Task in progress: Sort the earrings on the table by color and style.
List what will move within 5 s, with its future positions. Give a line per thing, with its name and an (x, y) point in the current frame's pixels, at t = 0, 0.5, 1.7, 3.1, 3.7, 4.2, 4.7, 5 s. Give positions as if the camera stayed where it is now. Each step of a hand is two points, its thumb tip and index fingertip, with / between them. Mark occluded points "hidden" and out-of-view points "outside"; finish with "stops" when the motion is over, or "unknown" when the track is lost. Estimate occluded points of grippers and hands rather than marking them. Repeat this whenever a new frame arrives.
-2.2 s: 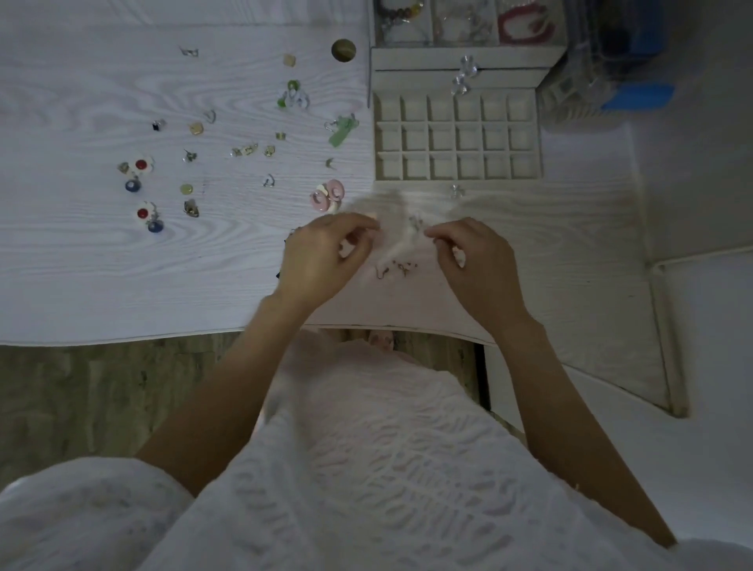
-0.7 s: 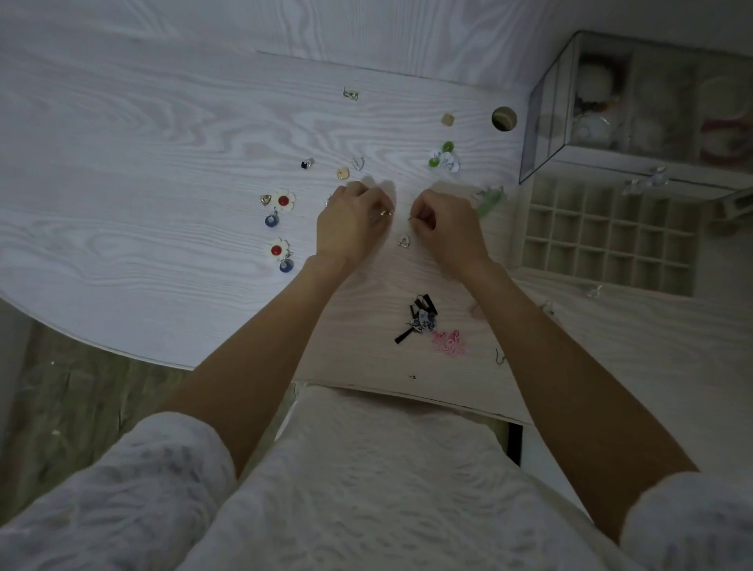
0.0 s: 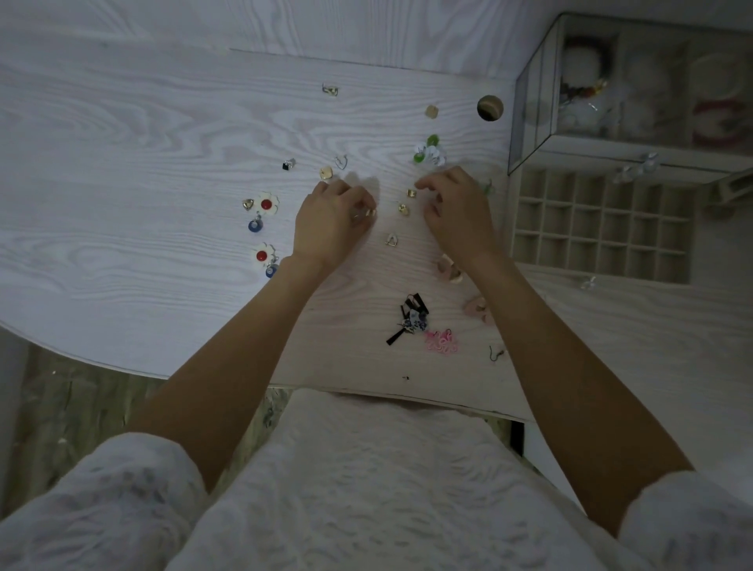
white flower earring with red center and blue bead: (264, 210) (264, 210) (264, 210) (264, 210) (264, 210) (266, 212) (300, 305) (327, 328)
white flower earring with red center and blue bead: (264, 259) (264, 259) (264, 259) (264, 259) (264, 259) (278, 267) (344, 312) (354, 324)
silver and gold bow earring: (345, 223) (345, 223) hidden (376, 299) hidden hidden hidden hidden
left hand: (369, 215)/(367, 207) (357, 219)/(358, 204) (313, 199)/(318, 196) (372, 301)/(373, 288) (240, 239)/(232, 221) (267, 217)/(256, 197) (306, 311)/(291, 296) (331, 330)/(322, 310)
right hand: (432, 203)/(420, 187) (428, 206)/(415, 196) (356, 223)/(348, 212) (396, 286)/(387, 284) (297, 263)/(294, 247) (273, 255)/(274, 243) (339, 309)/(341, 296) (346, 322)/(348, 299)

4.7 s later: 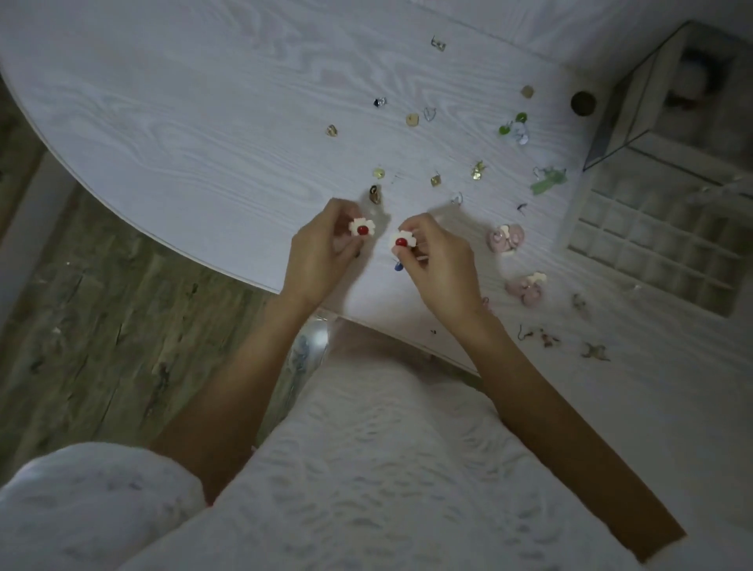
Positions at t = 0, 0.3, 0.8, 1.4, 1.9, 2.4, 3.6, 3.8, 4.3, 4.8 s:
white flower earring with red center and blue bead: (361, 230) (376, 264) (379, 272) (395, 275) stops
white flower earring with red center and blue bead: (402, 246) (401, 266) (399, 266) (408, 276) stops
black oval earring with gold back: (413, 119) (413, 119) (413, 119) (413, 119) (413, 119) (413, 119) (415, 159) stops
gold heart earring: (375, 194) (375, 194) (375, 194) (375, 194) (375, 194) (353, 181) hidden hidden (357, 186) (362, 189)
left hand: (364, 238)/(356, 219) (379, 265)/(376, 244) (375, 284)/(373, 249) (388, 293)/(391, 259) (392, 190)/(369, 162) (375, 175)/(359, 170) (376, 174)/(374, 169) (378, 173)/(375, 170) (356, 197)/(365, 182) (366, 199)/(352, 188)
right hand: (398, 242)/(402, 232) (396, 261)/(402, 242) (407, 279)/(401, 250) (416, 290)/(407, 257) (443, 173)/(441, 160) (422, 163)/(421, 156) (423, 158)/(412, 153) (425, 163)/(419, 155) (442, 169)/(428, 152) (398, 196)/(387, 181)

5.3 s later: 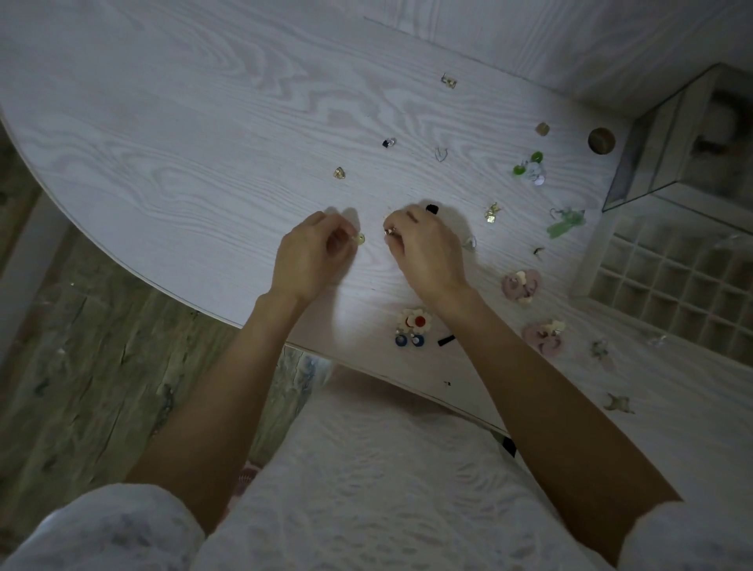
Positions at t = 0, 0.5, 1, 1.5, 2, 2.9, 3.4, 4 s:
black oval earring with gold back: (432, 208) (432, 208) (432, 208) (431, 210) (424, 211) (487, 286) (484, 284) (482, 281)
black oval earring with gold back: (542, 128) (542, 128) (542, 128) (547, 126) (527, 182) (490, 287) stops
round yellow earring: (360, 239) (366, 227) hidden hidden hidden (373, 215) stops
left hand: (354, 242)/(351, 237) (362, 230)/(362, 223) (377, 214)/(382, 202) (431, 216)/(430, 209) (424, 209)/(424, 210) (475, 282)/(479, 279) (476, 273)/(483, 270) (407, 245)/(417, 235)
right hand: (391, 231)/(390, 226) (434, 209)/(428, 191) (461, 202)/(454, 189) (544, 124)/(543, 123) (479, 174)/(474, 171) (497, 281)/(489, 279) (505, 282)/(495, 278) (527, 256)/(513, 245)

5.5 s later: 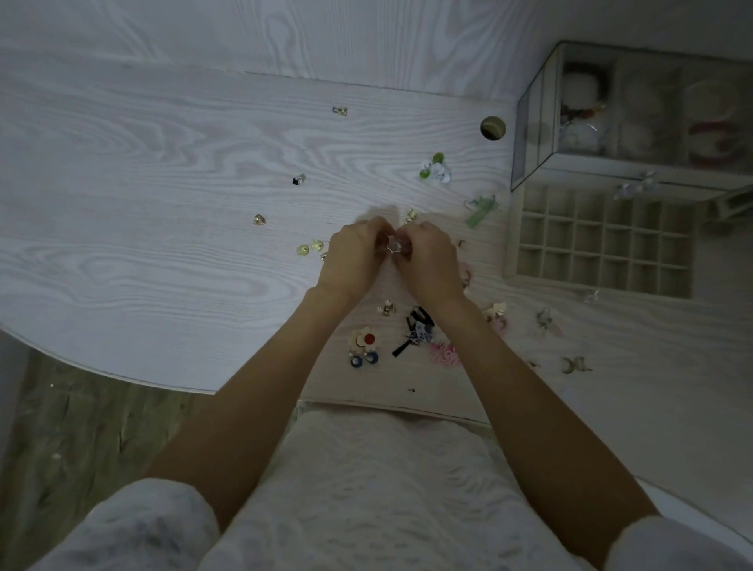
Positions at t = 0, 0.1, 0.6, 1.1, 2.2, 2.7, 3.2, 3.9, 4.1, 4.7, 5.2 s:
gold heart earring: (259, 219) (259, 219) (259, 219) (259, 219) (280, 232) stops
small gold stud earring: (461, 244) (461, 244) (458, 243) (454, 242) (351, 225) stops
left hand: (383, 245)/(388, 234) (386, 244)/(387, 235) (349, 253)/(347, 234) (310, 271)/(308, 246) (275, 246)/(283, 229) (304, 262)/(299, 237) (294, 253)/(294, 250) (345, 260)/(350, 256) (417, 240)/(426, 237) (446, 233)/(443, 230) (339, 267)/(343, 256)
right hand: (398, 244)/(397, 243) (400, 242)/(395, 238) (444, 256)/(432, 244) (460, 240)/(451, 238) (357, 221)/(347, 219) (365, 229)/(350, 221) (303, 237)/(303, 224) (391, 240)/(395, 234) (454, 237)/(451, 228) (467, 240)/(460, 226) (430, 229)/(418, 213)

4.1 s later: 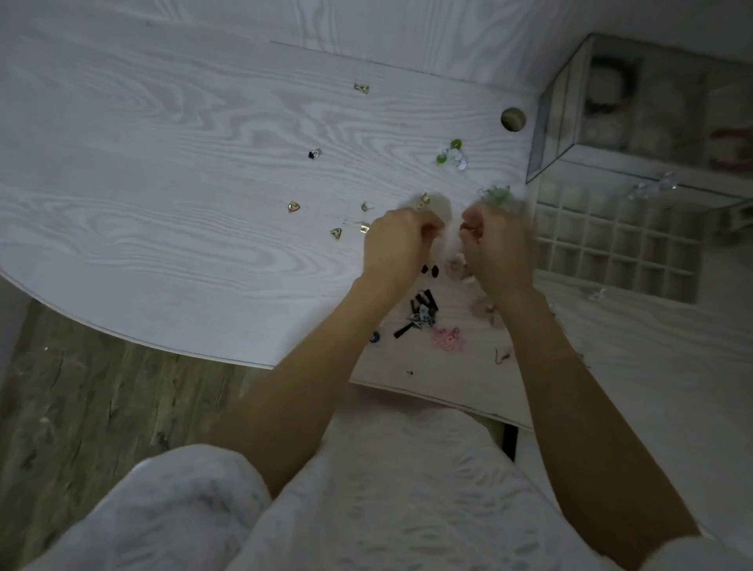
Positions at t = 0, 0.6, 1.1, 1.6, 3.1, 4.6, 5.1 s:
gold heart earring: (335, 233) (335, 233) (335, 233) (335, 233) (354, 271) (348, 279) (348, 279)
gold heart earring: (293, 207) (293, 207) (293, 207) (293, 207) (347, 268) (339, 273) (339, 273)
left hand: (430, 225)/(440, 223) (460, 221)/(456, 219) (351, 243)/(355, 233) (300, 218)/(285, 197) (336, 274)/(343, 266) (378, 225)/(364, 198) (365, 229)/(363, 222)
right hand: (467, 225)/(465, 217) (480, 230)/(474, 216) (445, 213)/(434, 197) (366, 223)/(357, 218) (360, 270)/(347, 252) (424, 206)/(410, 191) (429, 205)/(428, 198)

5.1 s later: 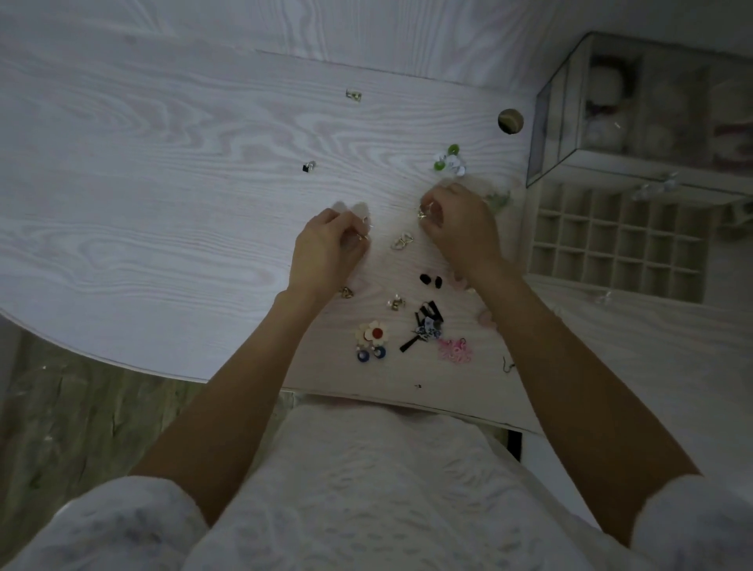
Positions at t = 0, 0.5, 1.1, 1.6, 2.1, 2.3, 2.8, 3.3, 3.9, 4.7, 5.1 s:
small gold stud earring: (366, 220) (366, 220) (367, 212) (383, 198) (404, 192) stops
small gold stud earring: (424, 211) (416, 208) (407, 209) (409, 193) stops
small black earring with metal trim: (422, 215) (414, 214) (433, 220) (433, 220) (433, 220) (433, 220) (432, 219) (408, 216) (378, 213) stops
small black earring with metal trim: (308, 166) (308, 166) (308, 166) (308, 166) (308, 166) (308, 166) (308, 166) (308, 166) (362, 204) (367, 214) (369, 215)
gold rectangular earring: (362, 238) (356, 234) hidden hidden hidden hidden (352, 239) (353, 239) (353, 239) (353, 239) (335, 235)
left hand: (363, 241)/(360, 234) (353, 239)/(358, 225) (365, 215)/(363, 208) (380, 198)/(387, 195) (393, 187)/(397, 178) (361, 203)/(363, 189) (352, 243)/(345, 231) (317, 197)/(317, 188) (360, 205)/(357, 204) (362, 207)/(365, 198) (359, 232)/(354, 220)
right hand: (427, 213)/(426, 205) (420, 196)/(424, 191) (429, 195)/(430, 201) (414, 190)/(407, 185) (429, 192)/(414, 173) (457, 205)/(445, 187) (436, 215)/(434, 211) (405, 213)/(407, 211) (380, 214)/(383, 202) (379, 207)/(379, 197) (381, 119)/(367, 98)

